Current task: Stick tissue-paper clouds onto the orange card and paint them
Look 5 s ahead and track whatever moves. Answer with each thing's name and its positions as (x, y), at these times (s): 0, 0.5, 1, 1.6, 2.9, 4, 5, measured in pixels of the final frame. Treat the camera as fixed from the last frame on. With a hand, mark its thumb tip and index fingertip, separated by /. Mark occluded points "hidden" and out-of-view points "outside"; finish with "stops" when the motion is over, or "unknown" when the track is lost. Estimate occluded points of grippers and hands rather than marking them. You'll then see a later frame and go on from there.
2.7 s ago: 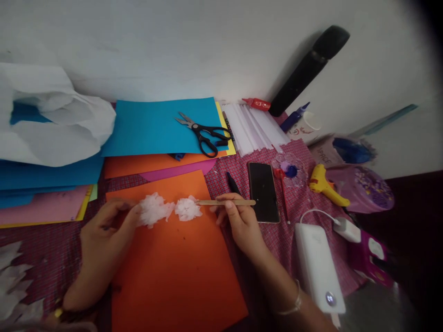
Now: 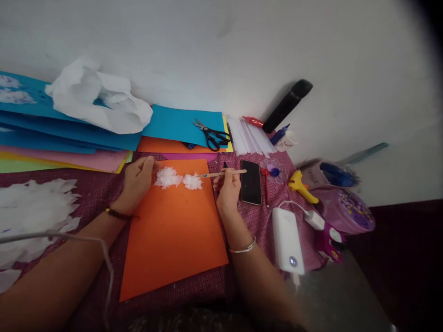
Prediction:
wooden tweezers: (221, 173) (229, 172) (225, 170) (202, 174) (214, 176) (226, 171) (224, 170)
left hand: (152, 158)/(158, 168) (149, 155)/(157, 165) (99, 169)/(101, 177) (173, 208)/(180, 208) (173, 209)/(181, 210) (183, 178)/(183, 183) (169, 223)/(171, 223)
right hand: (229, 167)/(223, 171) (233, 165)/(228, 171) (225, 166)/(220, 171) (200, 173)/(194, 179) (211, 173)/(207, 175) (227, 167)/(221, 169) (222, 166)/(216, 168)

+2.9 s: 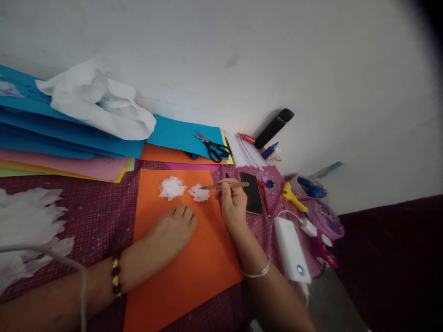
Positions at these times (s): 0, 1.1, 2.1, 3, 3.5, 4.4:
wooden tweezers: (225, 185) (236, 181) (230, 180) (227, 182) (232, 182) (241, 184)
small white tissue scrap: hidden hidden hidden (172, 218) (172, 218) (178, 226)
left hand: (178, 224)/(186, 224) (189, 189)/(187, 195) (177, 240)/(178, 239) (174, 243)/(179, 234) (175, 244)/(180, 237) (173, 241)/(177, 236)
right hand: (223, 183)/(217, 185) (238, 177)/(231, 179) (228, 176)/(223, 179) (224, 179)/(220, 185) (232, 177)/(228, 182) (236, 178)/(232, 184)

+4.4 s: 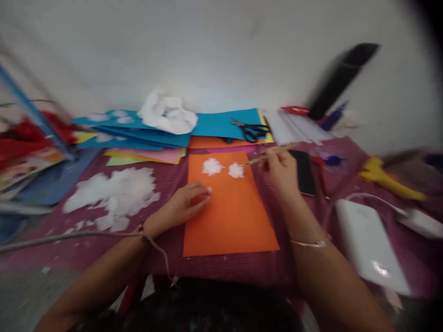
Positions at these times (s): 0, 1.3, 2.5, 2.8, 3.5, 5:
wooden tweezers: (270, 155) (268, 160) (259, 163) (259, 164) (258, 164) (252, 169)
small white tissue scrap: (209, 191) hidden (229, 178) (230, 176) (234, 181) (220, 166)
right hand: (263, 150)/(259, 156) (265, 155)/(261, 161) (256, 159)/(253, 162) (255, 159)/(253, 162) (254, 160)/(252, 162) (249, 166)/(242, 170)

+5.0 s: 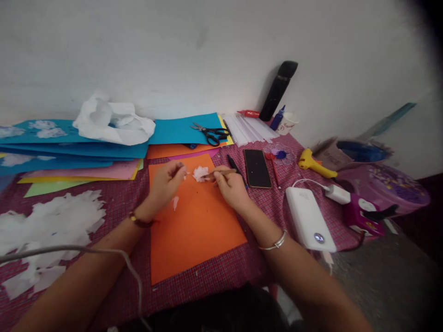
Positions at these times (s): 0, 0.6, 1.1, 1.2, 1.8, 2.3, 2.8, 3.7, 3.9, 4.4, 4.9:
wooden tweezers: (218, 174) (217, 175) (208, 191) (207, 190) (214, 195) (216, 188) (217, 186) (215, 185) (218, 182) (229, 180) (228, 177)
small white tissue scrap: (186, 175) hidden hidden hidden (168, 196) (167, 195) (186, 177) (189, 179) stops
left hand: (185, 168)/(183, 175) (177, 196)/(177, 202) (182, 208)/(185, 209) (182, 208)/(185, 209) (160, 190)/(162, 193) (164, 196)/(163, 201) (184, 177)/(181, 180) (187, 178)/(185, 180) (186, 178)/(188, 178) (185, 179)/(187, 183) (190, 180)/(187, 182)
right hand: (215, 172)/(208, 176) (214, 175)/(208, 179) (213, 201)/(200, 193) (213, 200)/(200, 192) (213, 195)/(203, 193) (215, 189)/(206, 188) (215, 186)/(206, 185) (215, 185)/(205, 184) (217, 183)/(207, 181) (224, 177)/(218, 182) (224, 176)/(218, 179)

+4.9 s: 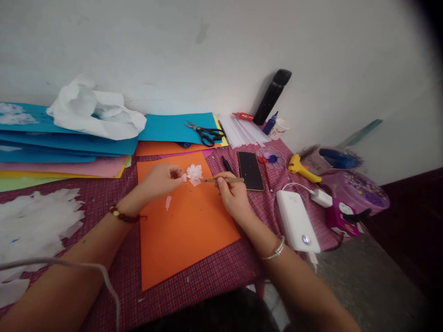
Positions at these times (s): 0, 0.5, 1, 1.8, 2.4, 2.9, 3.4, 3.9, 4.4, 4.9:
wooden tweezers: (223, 180) (224, 180) (221, 183) (211, 190) (222, 182) (214, 187) (207, 193) (216, 183) (215, 182) (223, 182)
small white tissue scrap: (183, 178) (195, 182) (197, 183) (197, 181) (199, 181) (196, 179) hidden hidden hidden hidden
left hand: (183, 181)/(180, 183) (194, 182)/(192, 186) (194, 181)/(192, 186) (184, 179)/(182, 183) (184, 179)/(183, 183) (184, 177)/(181, 183) (193, 179)/(195, 177) (193, 175)/(193, 180) (169, 185)/(168, 186) (139, 211)/(140, 219)
right hand: (219, 179)/(212, 181) (219, 178)/(212, 180) (217, 182)/(209, 184) (209, 189)/(197, 184) (217, 182)/(209, 181) (212, 186)/(199, 184) (203, 197)/(195, 193) (214, 184)/(204, 181) (211, 184)/(202, 182) (217, 179)/(210, 184)

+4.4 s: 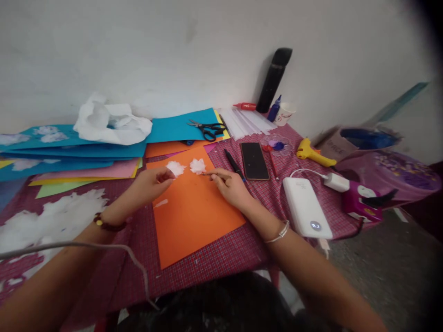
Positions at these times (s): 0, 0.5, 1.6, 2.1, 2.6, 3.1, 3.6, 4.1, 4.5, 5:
bunch of white tissue scraps: hidden hidden (74, 206) (129, 211) (163, 205) (157, 203) (145, 224) (149, 224) (126, 215) (145, 211)
left hand: (174, 181)/(173, 182) (150, 205)/(152, 212) (76, 201)/(75, 206) (130, 206)/(123, 207) (148, 205)/(152, 199) (154, 203)/(149, 205) (143, 219)/(144, 205) (149, 230)/(151, 231) (131, 209)/(123, 208) (145, 207)/(139, 213)
right hand: (212, 177)/(204, 176) (217, 172)/(212, 178) (215, 173)/(215, 181) stops

